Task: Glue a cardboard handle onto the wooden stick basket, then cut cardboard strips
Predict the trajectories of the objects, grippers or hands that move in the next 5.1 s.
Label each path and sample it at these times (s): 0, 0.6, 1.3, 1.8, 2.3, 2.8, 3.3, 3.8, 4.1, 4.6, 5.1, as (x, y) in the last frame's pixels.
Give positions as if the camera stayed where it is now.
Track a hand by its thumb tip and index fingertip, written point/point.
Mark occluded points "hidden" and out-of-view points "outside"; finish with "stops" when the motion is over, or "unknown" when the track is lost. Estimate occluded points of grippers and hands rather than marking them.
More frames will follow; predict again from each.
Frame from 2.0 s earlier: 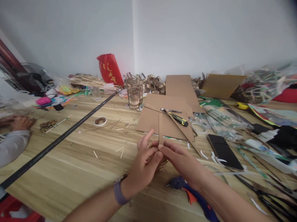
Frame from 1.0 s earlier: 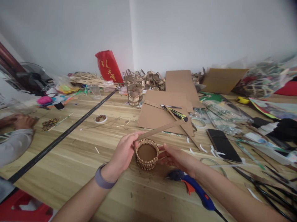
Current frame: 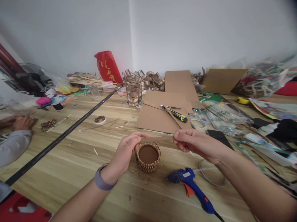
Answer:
bent cardboard handle strip: (155, 137) (153, 138) (154, 141) (153, 141) (154, 142) (154, 143) (156, 144) (166, 148) stops
long straight cardboard strip: (176, 121) (176, 121) (176, 121) (176, 121) (176, 121) (176, 121) (176, 121) (176, 121) (186, 130) (208, 133) (236, 149)
left hand: (139, 138)/(144, 143) (160, 131)/(156, 139) (170, 140)/(164, 144) (171, 140)/(162, 142) (170, 141)/(163, 144) (174, 143)/(165, 145) (170, 142)/(164, 145) (165, 144)/(158, 143) (165, 145)/(158, 145) (166, 145)/(159, 146) (165, 142)/(159, 146)
right hand: (171, 136)/(176, 143) (170, 136)/(176, 144) (168, 139)/(172, 145) (169, 141)/(175, 145) (168, 142)/(172, 145) (169, 141)/(169, 146) (168, 145)/(164, 143) (189, 131)/(183, 132) (192, 137)/(185, 139) (194, 132)/(182, 132) (194, 142)/(183, 135)

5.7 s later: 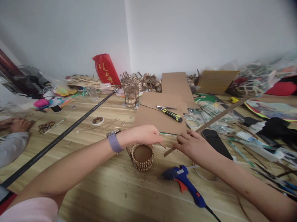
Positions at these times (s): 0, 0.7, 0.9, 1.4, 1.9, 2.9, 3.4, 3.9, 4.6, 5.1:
bent cardboard handle strip: (161, 144) (160, 144) (159, 145) (129, 153) stops
long straight cardboard strip: (211, 121) (192, 128) (184, 129) (170, 132) hidden (150, 130) (145, 130) (149, 129) hidden hidden
left hand: (160, 141)/(152, 143) (157, 138)/(160, 140) (156, 140)/(158, 145) (158, 142)/(158, 147) (163, 139)/(165, 145) (159, 146)/(169, 134) (161, 149)/(163, 141) (163, 146)/(156, 145) (163, 145)/(159, 147) (160, 145)/(159, 145)
right hand: (178, 144)/(178, 148) (172, 160)/(171, 161) (167, 161)/(167, 160) (165, 159)/(164, 160) unknown

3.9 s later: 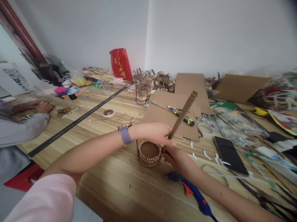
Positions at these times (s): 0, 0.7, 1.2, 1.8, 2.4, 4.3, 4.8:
right hand: (162, 151)/(160, 153) (173, 136)/(173, 135) (172, 134)/(172, 133) (170, 131)/(172, 131) (174, 152)/(174, 155) (167, 159)/(160, 157) (204, 196)/(204, 199)

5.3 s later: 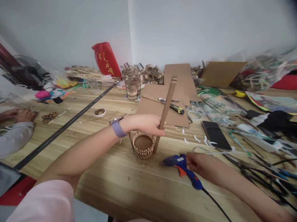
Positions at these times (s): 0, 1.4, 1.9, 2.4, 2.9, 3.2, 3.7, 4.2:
bent cardboard handle strip: (130, 139) (130, 139) (130, 139) (131, 139) (130, 139) (131, 139) (131, 139) (149, 123)
left hand: (162, 133)/(158, 135) (168, 141)/(167, 127) (168, 135)/(167, 120) (165, 135)/(163, 125) (166, 135)/(164, 125) (166, 134)/(165, 126) (166, 135)/(164, 126) (157, 130)/(163, 124)

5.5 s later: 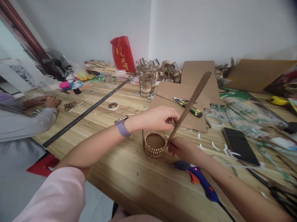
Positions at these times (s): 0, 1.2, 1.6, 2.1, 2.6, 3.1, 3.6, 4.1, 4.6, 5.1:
bent cardboard handle strip: (166, 123) (165, 122) (163, 126) (162, 126) (162, 124) (177, 126) stops
long straight cardboard strip: (186, 113) (171, 107) (172, 113) (173, 114) (173, 116) (177, 115) (178, 114) (180, 115) (177, 116) (180, 111)
left hand: (169, 125)/(178, 128) (171, 128)/(180, 129) (171, 130)/(181, 133) (170, 130)/(180, 132) (173, 122)/(179, 116) (144, 149)/(149, 120) (146, 134)/(147, 110) (181, 133)/(181, 126) (176, 131)/(178, 131) (177, 131)/(177, 130)
right hand: (170, 146)/(167, 151) (166, 148)/(165, 151) (165, 149)/(165, 153) (165, 149)/(165, 154) (167, 149)/(164, 152) (167, 149)/(165, 152) (167, 149)/(165, 153) (166, 150)/(165, 153) (169, 150)/(166, 152) (205, 189)/(203, 186)

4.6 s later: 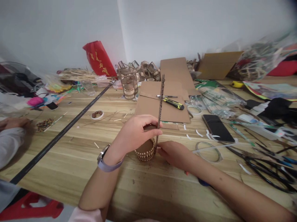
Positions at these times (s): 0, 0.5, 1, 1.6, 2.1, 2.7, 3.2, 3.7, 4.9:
long straight cardboard strip: (160, 113) (160, 109) (157, 109) (149, 104) (154, 105) (149, 103) (146, 102) (139, 100) (138, 98)
blue hot glue gun: (194, 175) (188, 162) (191, 162) (190, 163) (182, 153) (178, 149) stops
left hand: (160, 130)/(162, 129) (161, 129)/(161, 129) (161, 128)/(161, 128) (160, 125)/(161, 122) (163, 125)/(162, 124) (162, 125)/(161, 124) (161, 124)/(161, 124) (159, 125)/(159, 121) (159, 125)/(160, 120)
right hand: (160, 148)/(158, 151) (197, 177)/(196, 173) (194, 170)/(195, 170) (183, 167)/(183, 167) (173, 153)/(176, 158) (168, 150)/(173, 157) (169, 150)/(175, 157) (170, 151)/(176, 158) (171, 152)/(178, 156)

